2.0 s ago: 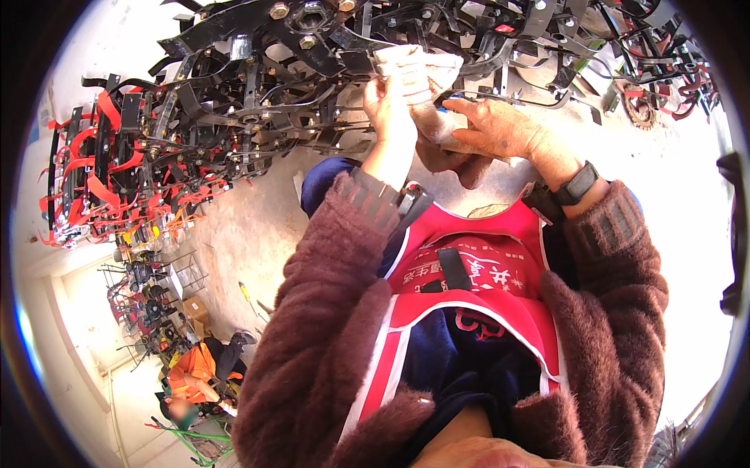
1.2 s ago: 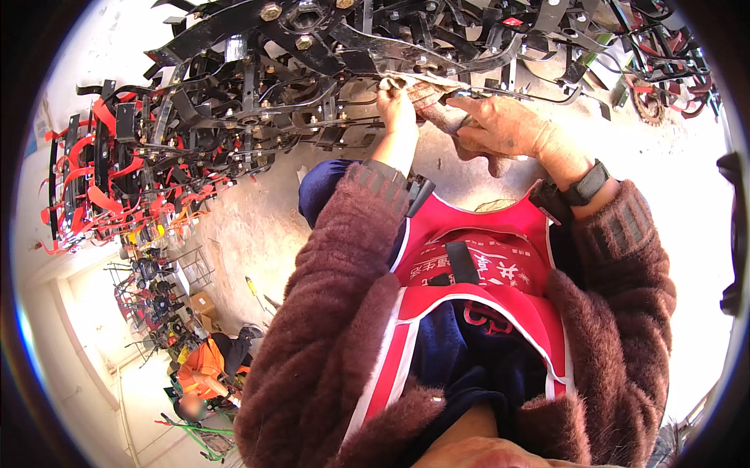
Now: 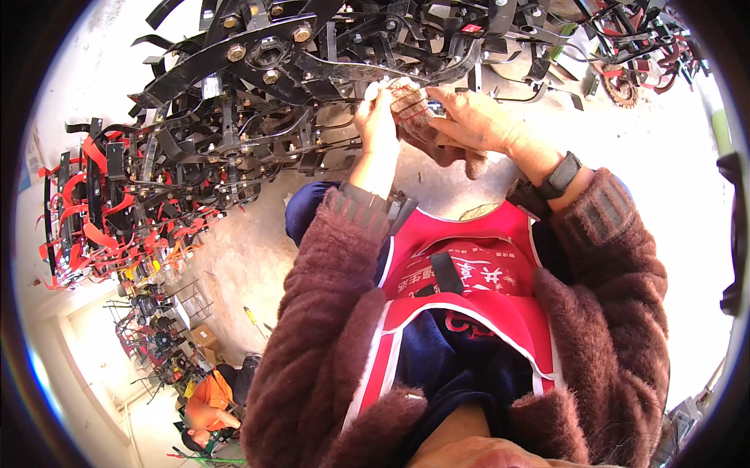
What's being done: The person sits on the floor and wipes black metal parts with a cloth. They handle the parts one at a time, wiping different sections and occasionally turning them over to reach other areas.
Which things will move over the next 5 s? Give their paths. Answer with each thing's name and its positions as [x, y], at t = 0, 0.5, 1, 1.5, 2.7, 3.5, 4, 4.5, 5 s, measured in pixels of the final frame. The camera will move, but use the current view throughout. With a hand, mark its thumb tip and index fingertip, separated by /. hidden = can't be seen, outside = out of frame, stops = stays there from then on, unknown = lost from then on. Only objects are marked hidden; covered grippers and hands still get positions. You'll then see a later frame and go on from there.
beige wiping cloth: [422, 126] [451, 136] [461, 137] [417, 132] [385, 133] [372, 133] [367, 135] [362, 130] [360, 127]
left hand: [385, 90]/[389, 84] [452, 109]/[439, 88] [454, 127]/[439, 107] [309, 106]/[330, 93] [304, 84]/[313, 94] stops
right hand: [435, 124]/[434, 91] [435, 97]/[442, 93] [451, 85]/[441, 85] [544, 104]/[526, 108] [462, 64]/[462, 70] [444, 74]/[442, 72] [420, 93]/[422, 98] [397, 98]/[396, 105] [378, 95]/[388, 109]

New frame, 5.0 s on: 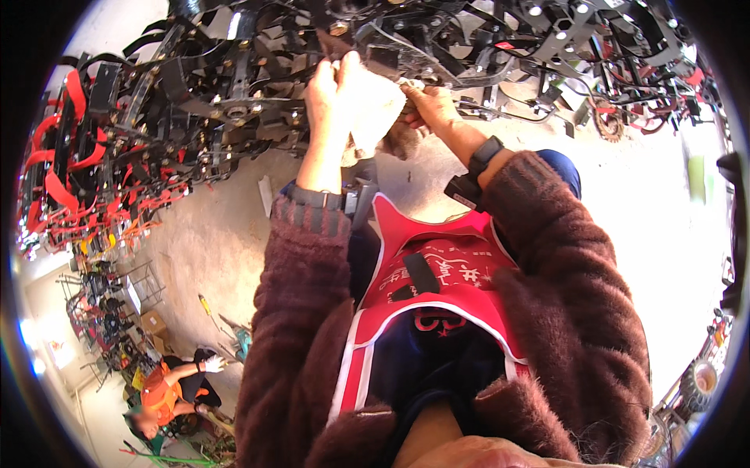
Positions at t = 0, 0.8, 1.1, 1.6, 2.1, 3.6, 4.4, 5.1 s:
beige wiping cloth: [382, 112] [428, 122] [441, 104] [427, 109] [434, 122] [419, 113] [418, 111] [411, 111]
right hand: [401, 85]/[406, 101] [531, 83]/[525, 89] [560, 69]/[565, 67] [522, 70]/[523, 67] [544, 72]/[543, 80] [500, 56]/[500, 50] [484, 38]/[485, 31] [443, 29]/[462, 10]

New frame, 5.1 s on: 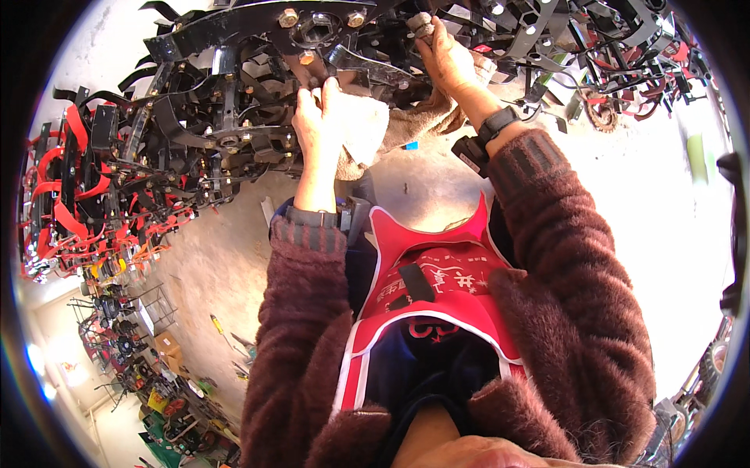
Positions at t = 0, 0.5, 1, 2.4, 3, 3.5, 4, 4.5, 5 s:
beige wiping cloth: [394, 125] [393, 125] [401, 125] [410, 116] stops
right hand: [418, 40]/[435, 18] [429, 47]/[438, 38] [439, 27]/[428, 28] [468, 13]/[468, 13] [460, 14]/[447, 14] [444, 21]/[433, 23] [442, 21]/[430, 25] [437, 24]/[421, 35] [445, 36]/[449, 43]

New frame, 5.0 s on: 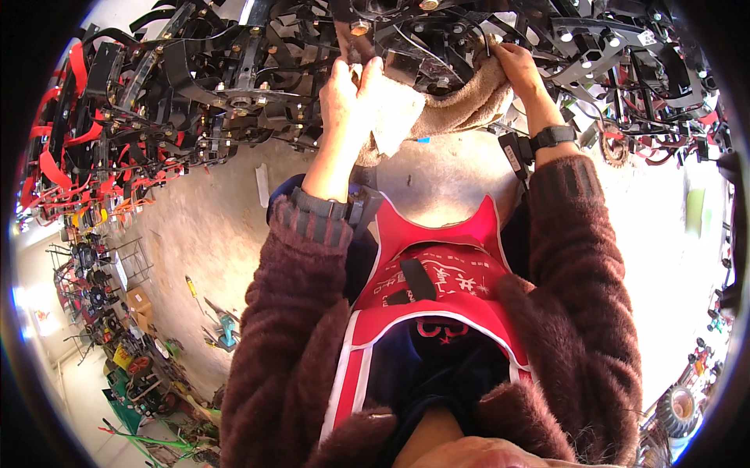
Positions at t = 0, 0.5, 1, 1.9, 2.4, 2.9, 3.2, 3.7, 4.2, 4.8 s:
beige wiping cloth: [436, 115] [442, 123] [428, 116] [427, 119] [438, 110] [430, 94] stops
right hand: [490, 40]/[490, 46] [493, 39]/[489, 36] [430, 28]/[429, 28] [424, 37]/[431, 37] [479, 49]/[472, 38] [456, 2]/outside [445, 2]/[461, 12] [466, 0]/[464, 10] [452, 16]/outside [459, 1]/outside

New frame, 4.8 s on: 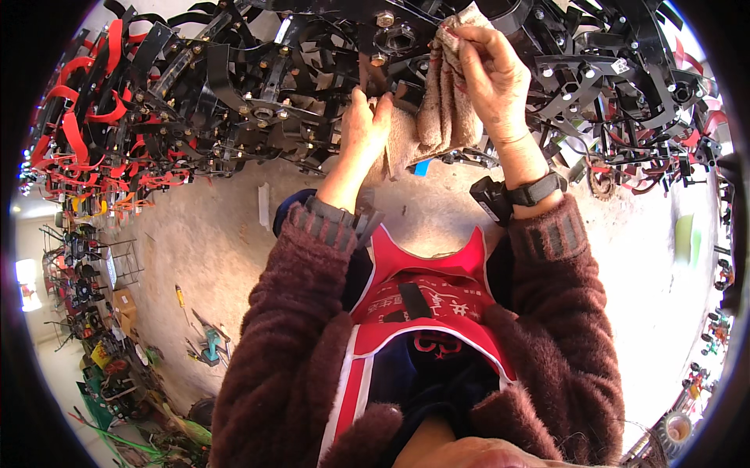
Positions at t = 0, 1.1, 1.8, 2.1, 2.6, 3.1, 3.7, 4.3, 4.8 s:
beige wiping cloth: [435, 122] [438, 119] [463, 114] [459, 131] [464, 133] [445, 140] [477, 136] [463, 136] [467, 138]
left hand: [390, 95]/[368, 95] [389, 97]/[368, 92] [396, 92]/[368, 72] [395, 93]/[367, 72] [390, 92]/[364, 84] [384, 89]/[369, 91] stops
right hand: [459, 43]/[461, 29] [466, 44]/[474, 20] [533, 21]/[536, 17] [537, 72]/[540, 67] [527, 64]/[536, 53] [481, 78]/[481, 73] [580, 75]/[583, 72] [522, 79]/[527, 56] [523, 94]/[526, 72]

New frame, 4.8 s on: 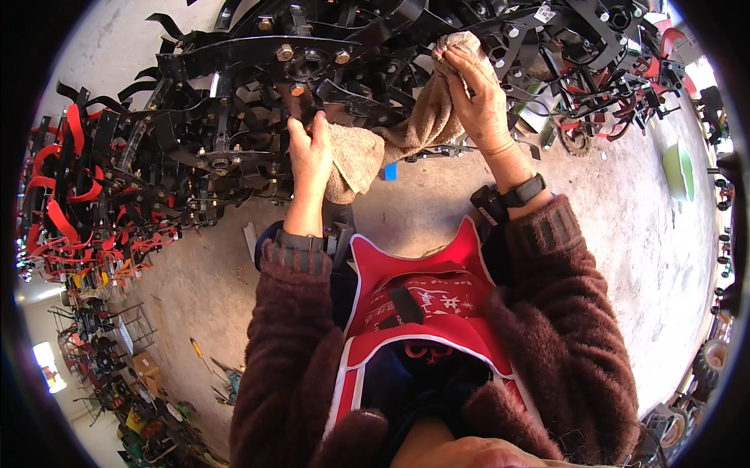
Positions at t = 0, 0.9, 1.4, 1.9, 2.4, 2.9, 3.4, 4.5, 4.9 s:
beige wiping cloth: [410, 136] [420, 130] [420, 132] [426, 128] [424, 133] stops
left hand: [322, 113]/[307, 120] [320, 113]/[309, 115] [316, 117]/[304, 108] [315, 116]/[299, 103] [316, 116]/[302, 107] [316, 118]/[302, 105] [318, 112]/[302, 108] [318, 111]/[301, 108] [316, 116]/[301, 101]
right hand: [453, 75]/[449, 53] [503, 63]/[505, 36] [489, 51]/[490, 35] [533, 62]/[532, 55] [506, 56]/[508, 43] [484, 62]/[480, 50] [503, 64]/[508, 54] [500, 79]/[507, 64] [503, 69]/[508, 54]

